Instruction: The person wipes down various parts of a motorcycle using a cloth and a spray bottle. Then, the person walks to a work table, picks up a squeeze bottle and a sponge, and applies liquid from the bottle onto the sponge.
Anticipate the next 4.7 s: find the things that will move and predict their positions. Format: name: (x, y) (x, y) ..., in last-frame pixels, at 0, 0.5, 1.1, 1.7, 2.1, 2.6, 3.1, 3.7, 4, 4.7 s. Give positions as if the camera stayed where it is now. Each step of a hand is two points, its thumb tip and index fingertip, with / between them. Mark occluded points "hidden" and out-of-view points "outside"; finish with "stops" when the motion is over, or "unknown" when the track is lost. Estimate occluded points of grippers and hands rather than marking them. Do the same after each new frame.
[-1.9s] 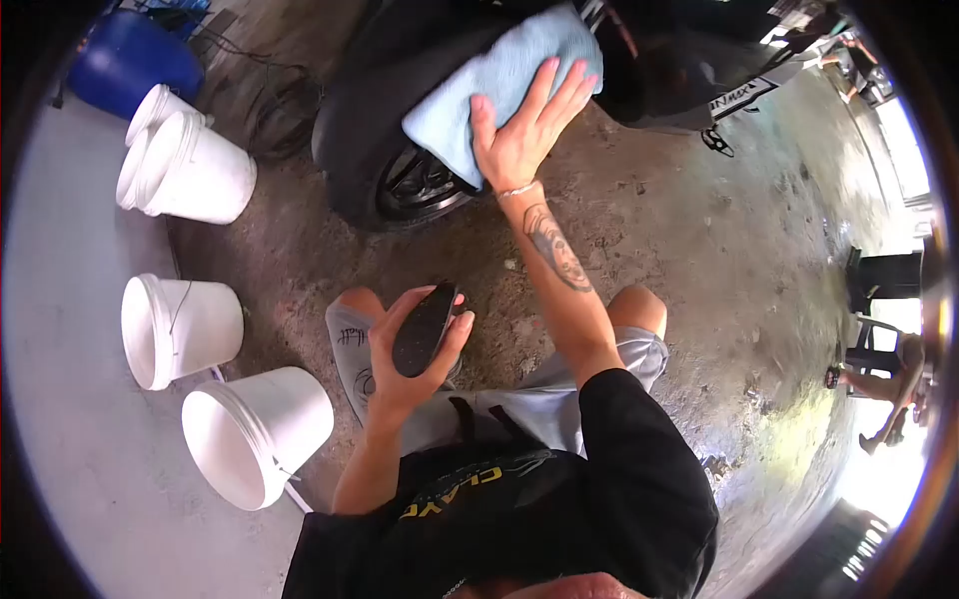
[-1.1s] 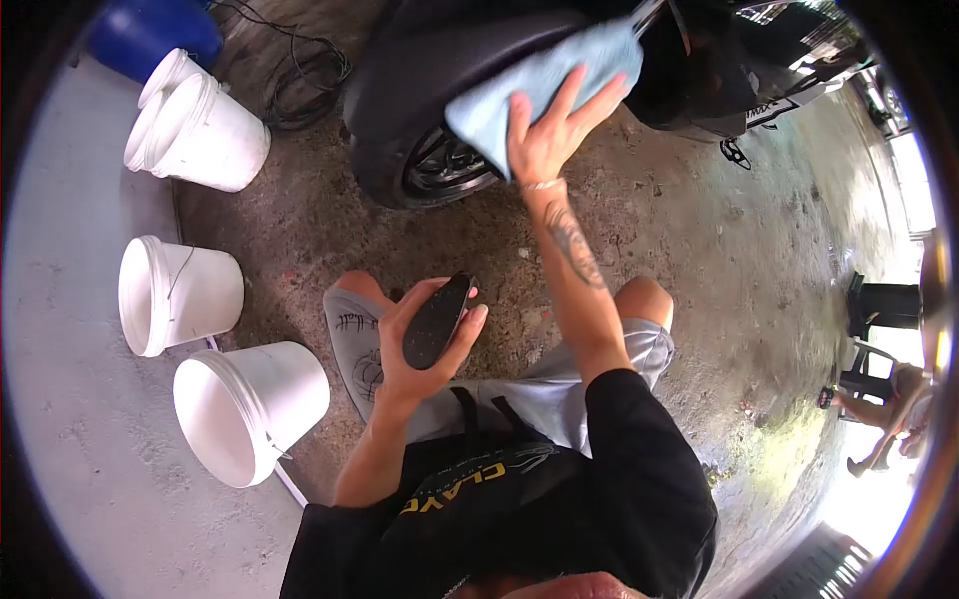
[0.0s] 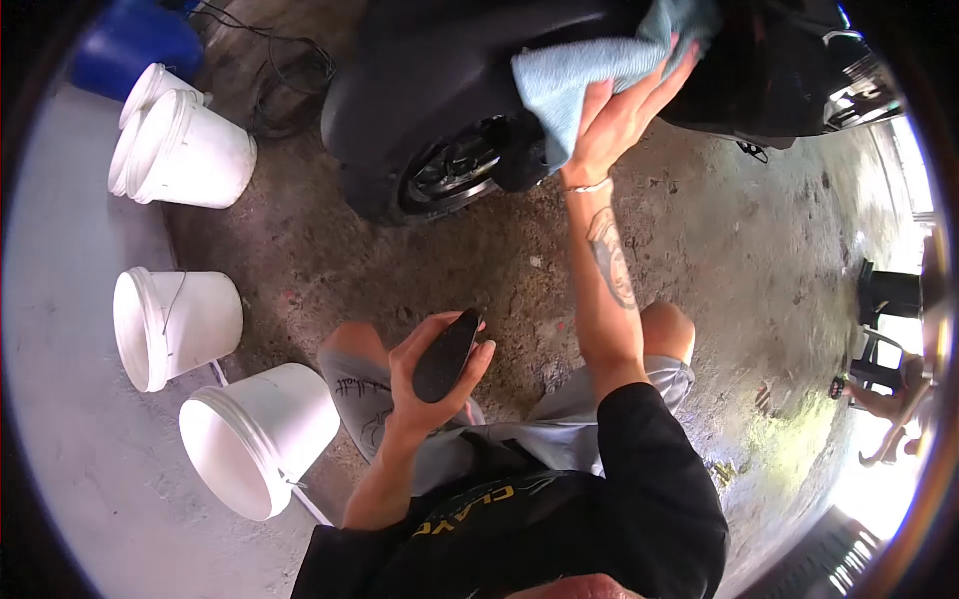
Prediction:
light blue microfiber cloth: (599, 72) (512, 177) (560, 258) (633, 327) hidden hidden hidden hidden hidden hidden
spray bottle with black trigger head: (447, 356) (456, 365) (449, 426) (456, 356) (516, 290) (520, 301) (462, 288) (465, 301) (443, 293) (459, 291)
left hand: (481, 348)/(473, 323) (495, 359)/(488, 337) (508, 414)/(497, 380) (523, 345)/(507, 313) (561, 299)/(550, 271) (556, 311)/(551, 301) (485, 290)/(483, 277) (488, 305)/(482, 292) (460, 296)/(457, 284) (478, 296)/(468, 282)
right hand: (589, 71)/(674, 38) (493, 191)/(546, 170) (608, 276)/(592, 234) (630, 309)/(629, 290) unknown

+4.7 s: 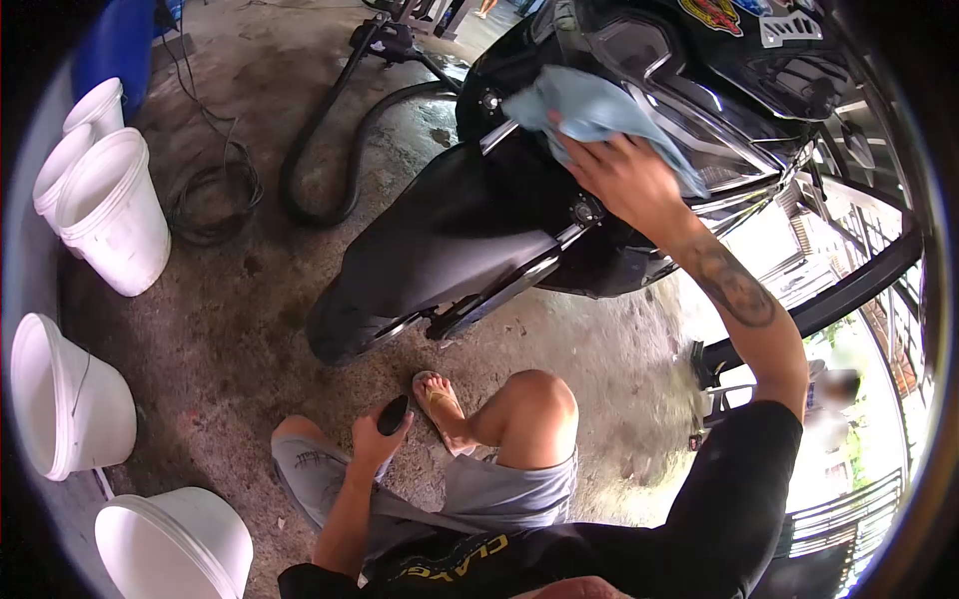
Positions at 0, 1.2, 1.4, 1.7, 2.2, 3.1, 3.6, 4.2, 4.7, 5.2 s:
light blue microfiber cloth: (596, 120) (665, 176) (647, 182) (600, 144) (696, 171) (644, 197) (555, 79) (620, 132) (667, 82) (800, 185)
spray bottle with black trigger head: (391, 418) (386, 418) (383, 419) (391, 421) (386, 419) (391, 422) (384, 418) (379, 421) (366, 425) (316, 431)
left hand: (410, 419)/(396, 411) (401, 423)/(385, 410) (399, 425)/(383, 416) (407, 425)/(392, 414) (402, 424)/(384, 407) (405, 424)/(388, 410) (398, 420)/(381, 407) (397, 424)/(379, 411) (381, 423)/(371, 415) (332, 410)/(317, 393)
right hand: (578, 170)/(567, 137) (638, 214)/(630, 186) (629, 228)/(622, 198) (580, 194)/(568, 161) (672, 192)/(670, 172) (620, 230)/(617, 207) (517, 107)/(522, 96) (607, 176)/(585, 141) (641, 120)/(643, 77) (800, 192)/(809, 196)

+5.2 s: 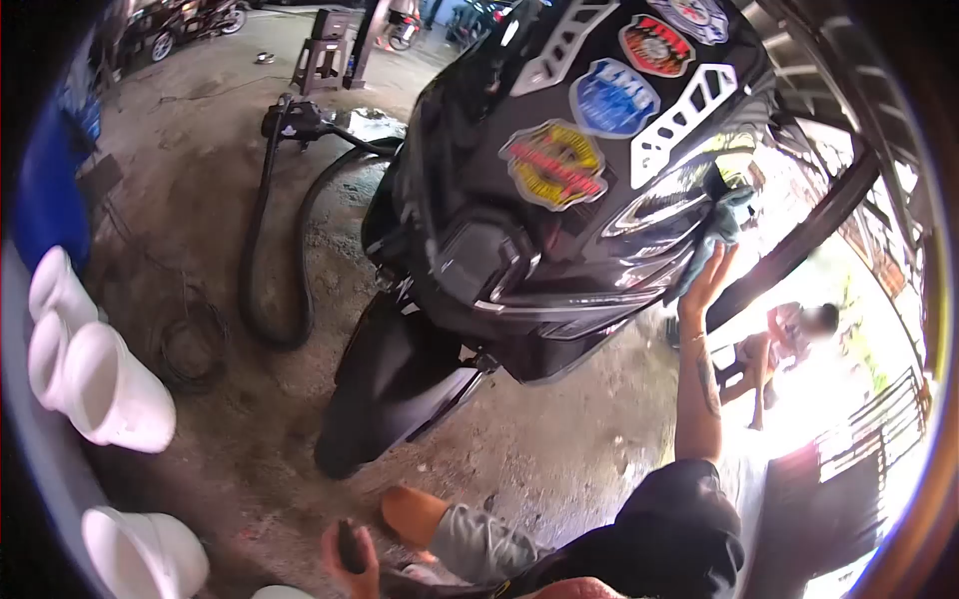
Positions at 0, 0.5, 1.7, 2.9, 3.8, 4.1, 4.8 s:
light blue microfiber cloth: (716, 232) (787, 264) outside (689, 53) (646, 233) (708, 195) (683, 198)
spray bottle with black trigger head: (352, 548) (767, 210) (267, 64) (238, 40) (230, 220) (221, 130) (253, 231)
left hand: (357, 533)/(344, 525) (774, 237)/(755, 170) (319, 53)/(308, 71) (293, 36)/(279, 51) (313, 259)/(322, 257) (355, 174)/(334, 198) (376, 261)/(343, 290)
right hand: (714, 245)/(728, 237) (800, 253)/(795, 231) outside (644, 71)/(673, 28) (603, 219)/(657, 221) (716, 186)/(716, 189) (695, 190)/(689, 197)

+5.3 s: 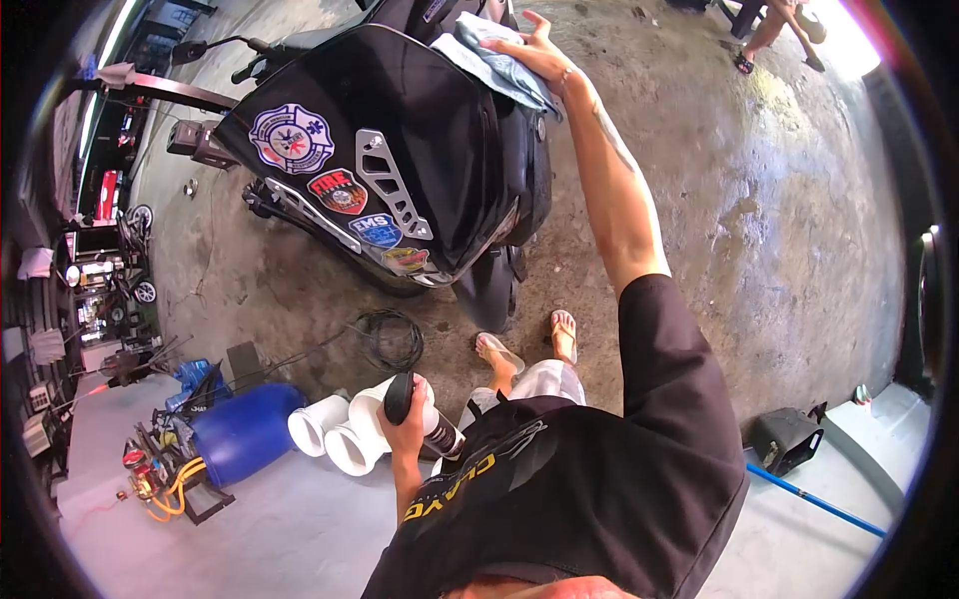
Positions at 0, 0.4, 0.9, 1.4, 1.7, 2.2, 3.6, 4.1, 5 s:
light blue microfiber cloth: (498, 63) (599, 137) (583, 156) (542, 116) (541, 96) (522, 145) (545, 145) (520, 227) (413, 66)
spray bottle with black trigger head: (406, 404) (413, 401) (429, 382) (419, 371) (417, 372) (423, 370) (412, 395) (413, 392) (397, 385)
left hand: (419, 385)/(421, 383) (429, 381)/(431, 378) (447, 364)/(446, 362) (435, 355)/(435, 354) (435, 356)/(434, 354) (441, 356)/(441, 353) (428, 380)/(428, 379) (428, 378)/(428, 375) (409, 373)/(410, 370)
right hand: (483, 44)/(517, 24) (636, 122)/(619, 124) (559, 188)/(573, 177) (514, 150)/(526, 122) (509, 118)/(522, 87) (496, 172)/(501, 134) (514, 167)/(529, 137) (503, 229)/(514, 217) (388, 119)/(393, 58)

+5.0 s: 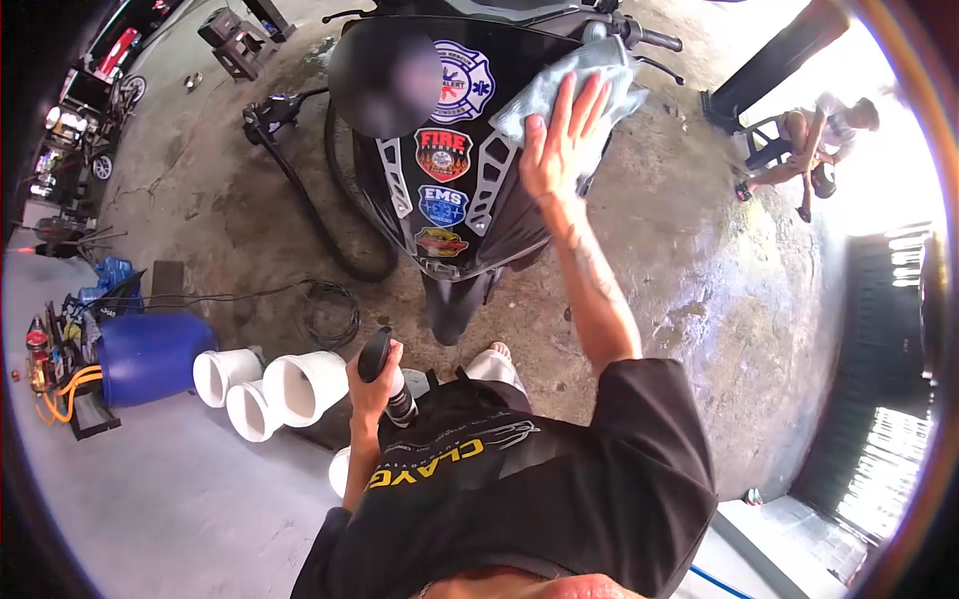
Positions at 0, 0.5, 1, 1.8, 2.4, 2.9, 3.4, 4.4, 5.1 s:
light blue microfiber cloth: (577, 93) (546, 66) (455, 88) (376, 59) (418, 174) (387, 108) (466, 171) (472, 104) (597, 131)
spray bottle with black trigger head: (378, 359) (378, 361) (331, 352) (295, 382) (314, 397) (350, 419) (396, 446) (410, 437) (437, 437)
left hand: (396, 351)/(395, 348) (396, 348)/(394, 347) (343, 339)/(341, 336) (300, 369)/(304, 369) (320, 386)/(321, 384) (356, 406)/(353, 401) (400, 430)/(397, 428) (420, 425)/(412, 420) (452, 424)/(445, 420)
right hand: (526, 117)/(566, 76) (502, 97)/(503, 51) (432, 141)/(398, 100) (371, 106)/(352, 80) (416, 226)/(394, 191) (374, 150)/(358, 115) (455, 208)/(435, 170) (434, 129)/(411, 72) (568, 137)/(606, 102)

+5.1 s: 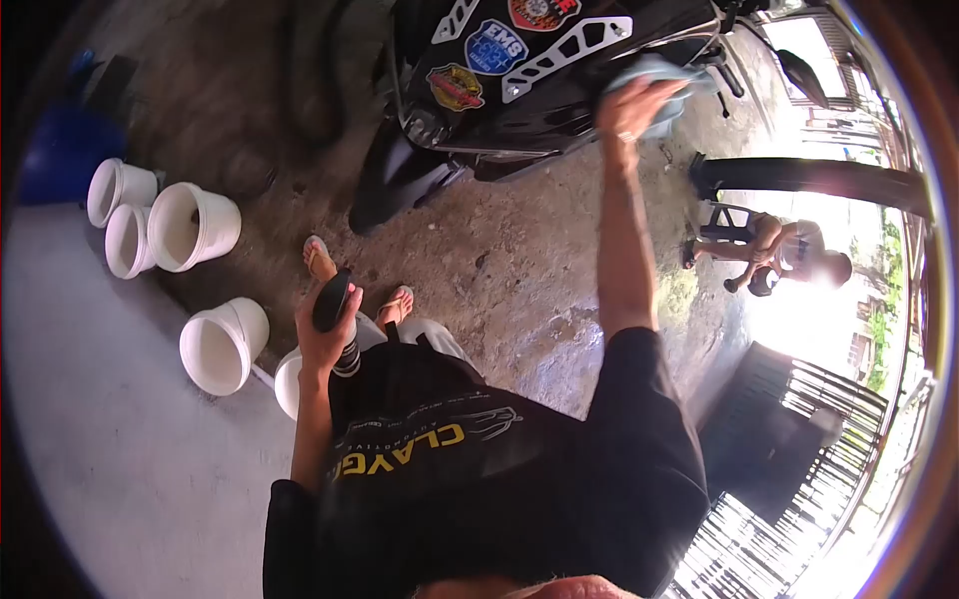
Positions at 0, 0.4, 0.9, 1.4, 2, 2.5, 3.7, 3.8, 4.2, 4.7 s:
light blue microfiber cloth: (662, 90) (532, 140) (467, 165) (142, 186) (376, 210) (418, 176) (223, 74) (188, 90) (167, 76) (188, 98)
spray bottle with black trigger head: (333, 305) (340, 303) (294, 294) (132, 225) (194, 47) outside outside outside outside outside
left hand: (358, 295)/(350, 289) (361, 295)/(350, 288) (313, 287)/(303, 278) (146, 207)/(149, 203) (210, 40)/(209, 41) outside outside outside outside outside
right hand: (639, 75)/(681, 78) (480, 152)/(506, 124) (498, 150)/(503, 128) (131, 165)/(111, 196) (388, 202)/(383, 205) (428, 177)/(439, 151) (196, 75)/(204, 87) (165, 92)/(174, 105) (155, 87)/(162, 91) (181, 102)/(187, 109)

